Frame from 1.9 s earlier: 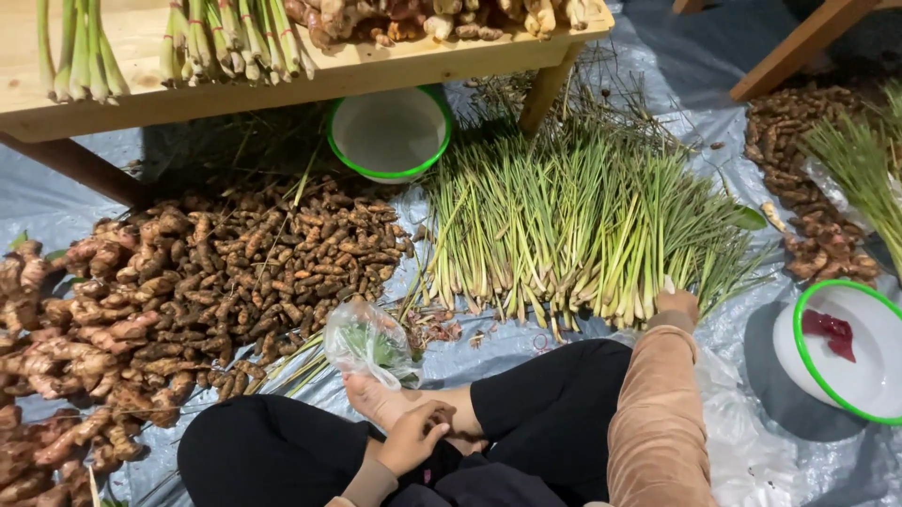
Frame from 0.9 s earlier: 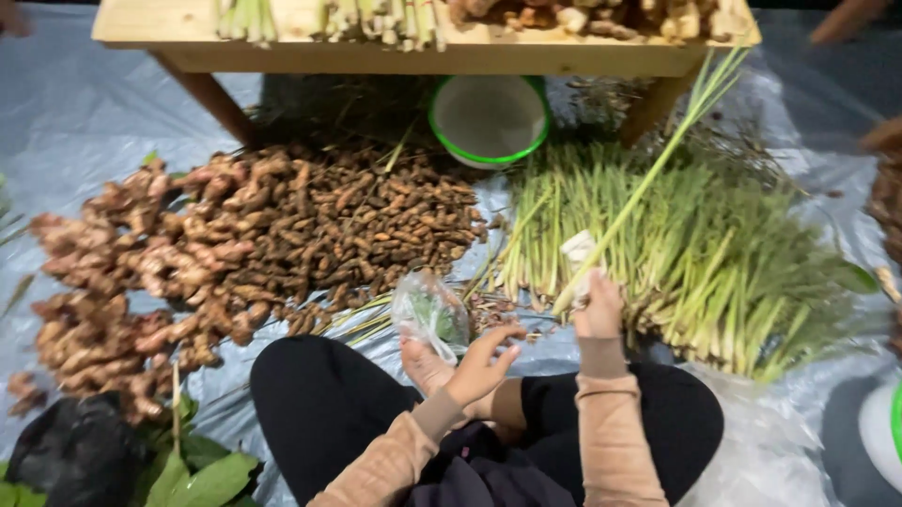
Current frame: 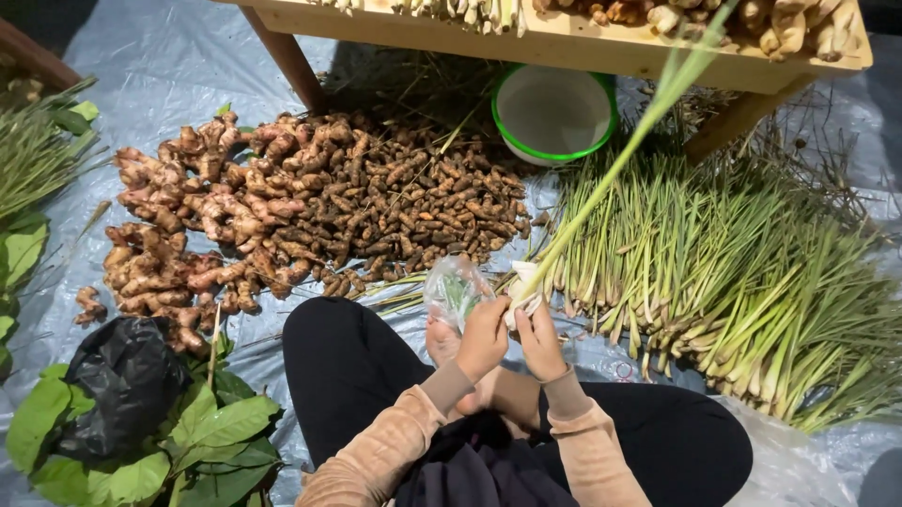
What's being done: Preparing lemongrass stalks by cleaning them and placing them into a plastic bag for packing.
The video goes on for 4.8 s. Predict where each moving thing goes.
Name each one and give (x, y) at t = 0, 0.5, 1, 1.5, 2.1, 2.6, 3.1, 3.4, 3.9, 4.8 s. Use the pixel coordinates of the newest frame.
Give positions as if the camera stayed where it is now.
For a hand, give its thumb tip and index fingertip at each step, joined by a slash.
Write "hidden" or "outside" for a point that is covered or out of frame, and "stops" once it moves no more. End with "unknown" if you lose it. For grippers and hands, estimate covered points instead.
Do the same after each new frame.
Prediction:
white wiping cloth: (524, 286) (536, 291) (538, 296) (533, 308) (524, 321) (616, 317) (630, 312) (668, 321) (744, 349) (565, 313)
lemongrass stalk: (615, 169) (629, 185) (617, 185) (605, 186) (625, 216) (636, 312) (641, 316) (626, 337) (576, 324) (609, 287)
left hand: (504, 310)/(518, 312) (516, 323)/(524, 326) (514, 319)/(520, 331) (521, 332)/(528, 341) (523, 334)/(521, 345) (514, 387)/(517, 390) (506, 372)/(514, 375) (485, 362)/(494, 365) (438, 359)/(451, 358) (516, 362)/(528, 346)
right hand: (517, 313)/(519, 285) (532, 304)/(521, 299) (524, 316)/(532, 293) (542, 301)/(555, 314) (541, 296)/(537, 295) (658, 286)/(652, 279) (680, 288)/(673, 274) (726, 308)/(708, 292) (807, 364)/(787, 333) (587, 298)/(596, 275)

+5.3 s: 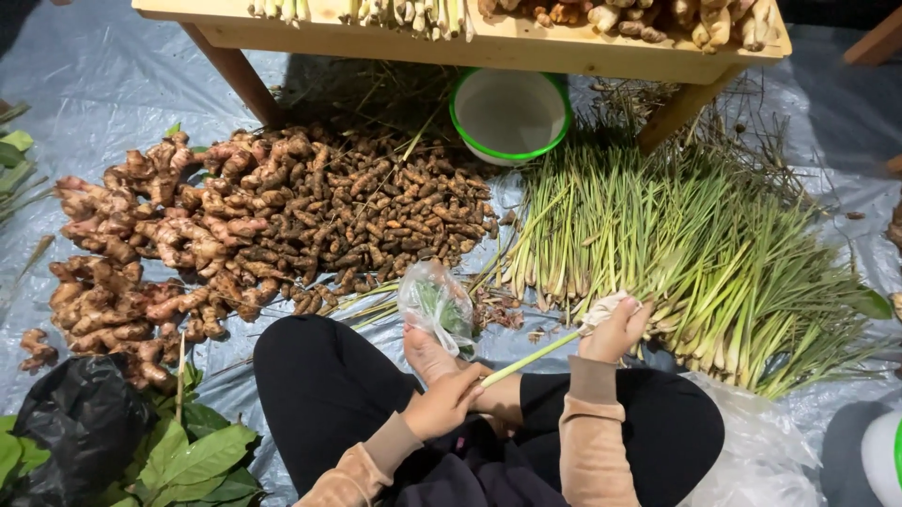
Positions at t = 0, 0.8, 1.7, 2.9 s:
white wiping cloth: (603, 310) (687, 337) (531, 321) (472, 355)
lemongrass stalk: (592, 325) (533, 344) (586, 251) (415, 221)
left hand: (477, 389)/(490, 377) (409, 390)/(423, 378) (502, 355)/(499, 372) (456, 332)/(466, 338)
right hand: (633, 302)/(648, 287) (720, 335)/(717, 334) (550, 299)/(539, 301) (456, 362)/(456, 353)

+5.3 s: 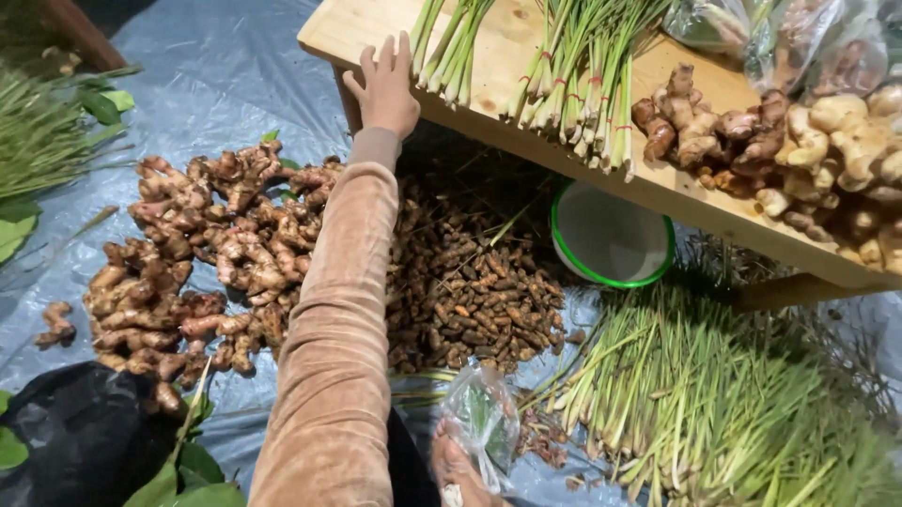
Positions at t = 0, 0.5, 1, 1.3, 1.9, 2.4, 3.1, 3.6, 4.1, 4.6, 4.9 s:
white wiping cloth: hidden (464, 486) outside outside outside outside outside outside (744, 495) (820, 499) outside
lemongrass stalk: hidden hidden hidden hidden hidden (786, 502) (745, 446) outside outside outside (605, 486)
left hand: (400, 96)/(404, 37) (535, 429)/(553, 406) outside outside outside outside outside outside outside outside outside

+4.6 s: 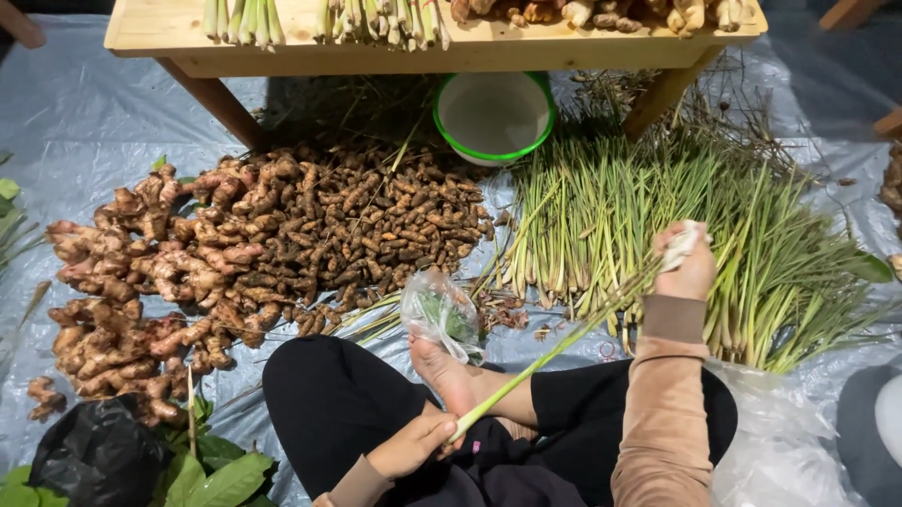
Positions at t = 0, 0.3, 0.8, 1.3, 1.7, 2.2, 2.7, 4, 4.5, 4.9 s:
white wiping cloth: (681, 245) (687, 258) (534, 285) (564, 283) (629, 270) (701, 279) (574, 285) (523, 304) (509, 317) (476, 356)
lemongrass stalk: (578, 332) (519, 309) (578, 243) (587, 261) (610, 290) (568, 311) (578, 218) (566, 216) (552, 194) (423, 230)
left hand: (453, 424)/(454, 448) (451, 395)/(461, 404) (518, 355)/(506, 353) (526, 377)/(512, 373) (522, 403)/(508, 399) (448, 395)/(442, 392) (509, 338)/(498, 337) (516, 336)/(513, 331) (484, 333)/(486, 325) (467, 329)/(479, 315)
right hand: (704, 226)/(703, 227) (706, 253)/(698, 235) (570, 267)/(540, 248) (585, 261)/(584, 252) (654, 253)/(657, 245) (740, 270)/(730, 267) (625, 266)/(594, 252) (547, 278)/(529, 265) (498, 312)/(495, 315) (461, 368)/(464, 329)

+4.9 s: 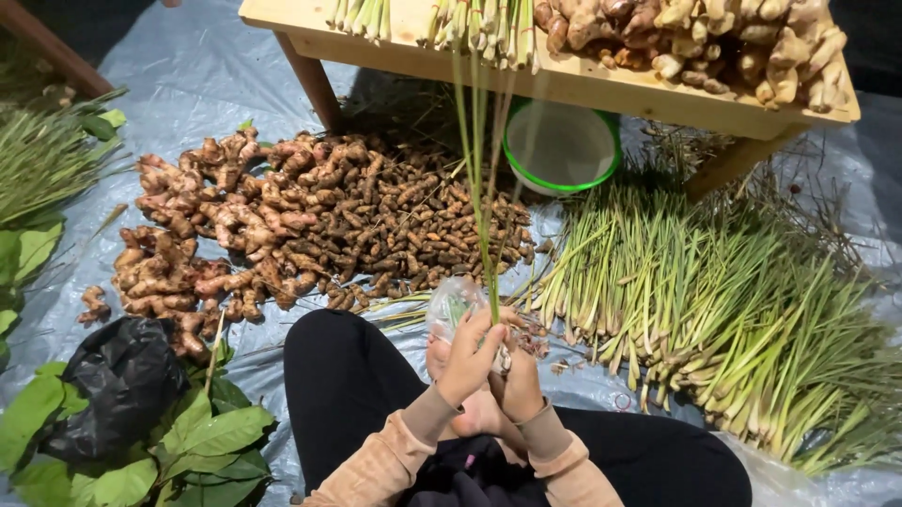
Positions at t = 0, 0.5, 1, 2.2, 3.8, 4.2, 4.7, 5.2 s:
white wiping cloth: (502, 359) (505, 367) (510, 368) (684, 358) (765, 371) (800, 432) (850, 424) (758, 352)
lemongrass stalk: (483, 225) (465, 226) (551, 232) (575, 305) outside hidden hidden hidden
left hand: (502, 327)/(516, 317) (493, 320)/(491, 342) (513, 342)/(528, 339) (488, 379)/(496, 377) (367, 34)/(371, 27) (507, 357)/(510, 356) (515, 400)/(521, 403) (513, 398)/(520, 398)
right hand: (485, 367)/(496, 331) (498, 369)/(494, 365) (495, 371)/(497, 358) (709, 348)/(708, 338) (737, 402)/(707, 379) (840, 451)/(817, 426) (871, 424)/(871, 424) (750, 359)/(764, 372)

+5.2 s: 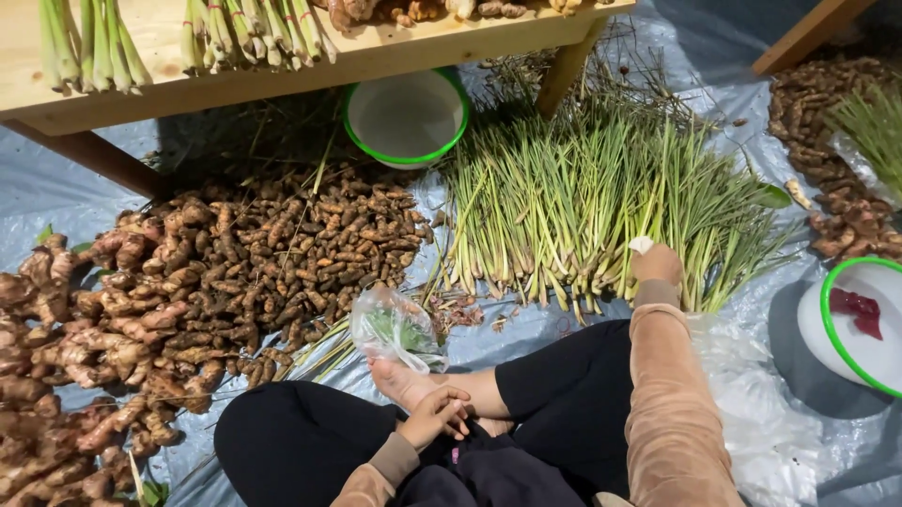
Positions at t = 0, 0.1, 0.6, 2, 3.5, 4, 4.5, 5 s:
white wiping cloth: (641, 246) (633, 245) (650, 244) (481, 317) (664, 273) (493, 301) (498, 308) (437, 380)
lemongrass stalk: hidden hidden (668, 201) (502, 237) (414, 311) (536, 250) (525, 250) (438, 195)
left hand: (458, 403)/(465, 397) (458, 403)/(465, 398) (452, 405)/(460, 400) (466, 350)/(478, 358) (326, 416)/(329, 402) (447, 363)/(450, 352) (443, 396)/(445, 406) (430, 389)/(442, 380)
right hand: (637, 255)/(652, 261) (633, 258)/(647, 261) (647, 232)/(646, 224) (477, 299)/(465, 322) (692, 262)/(664, 258) (500, 291)/(494, 287) (490, 301)/(481, 299) (420, 381)/(408, 376)

